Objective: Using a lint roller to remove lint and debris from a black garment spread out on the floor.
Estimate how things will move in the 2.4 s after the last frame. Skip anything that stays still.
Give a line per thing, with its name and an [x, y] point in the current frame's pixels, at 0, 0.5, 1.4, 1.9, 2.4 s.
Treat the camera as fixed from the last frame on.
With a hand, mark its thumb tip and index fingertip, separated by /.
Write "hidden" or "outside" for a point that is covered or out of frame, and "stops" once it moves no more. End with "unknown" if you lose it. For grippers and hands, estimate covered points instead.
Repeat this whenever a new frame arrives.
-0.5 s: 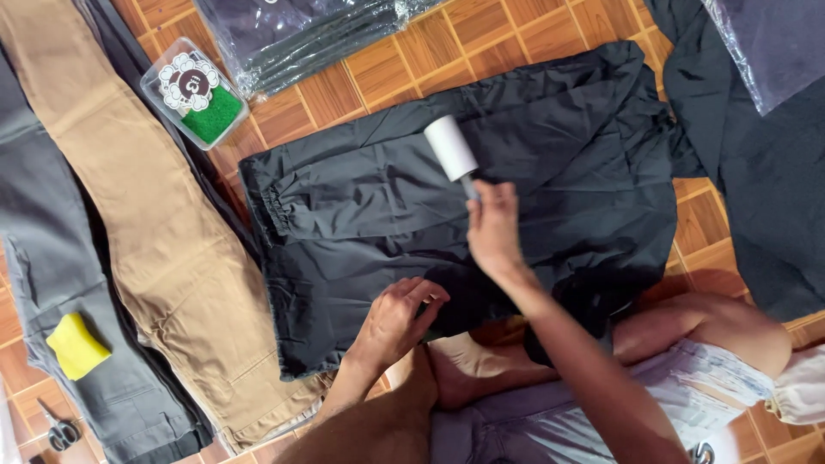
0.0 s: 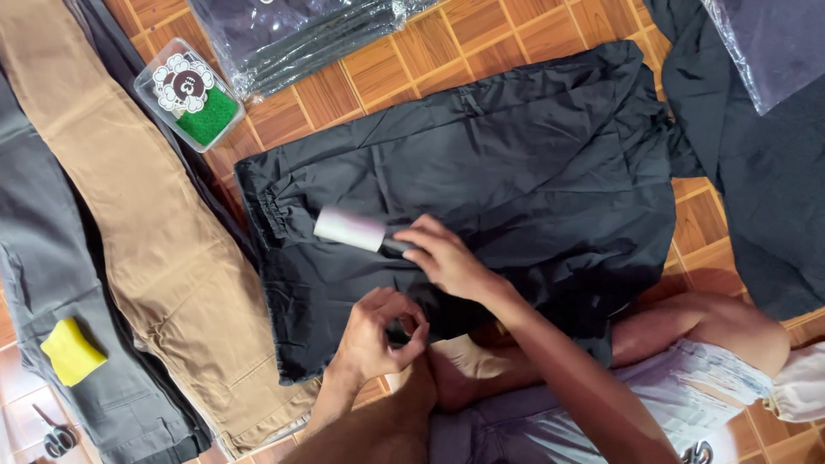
white lint roller with grey handle: [358, 232] [726, 176] [381, 169] [369, 216] [378, 172]
left hand: [430, 332]/[424, 324] [434, 321]/[432, 322] [333, 227]/[310, 190] stops
right hand: [408, 252]/[397, 238] [745, 238]/[756, 225] [422, 200]/[409, 188] [414, 211]/[399, 204] [419, 199]/[406, 187]

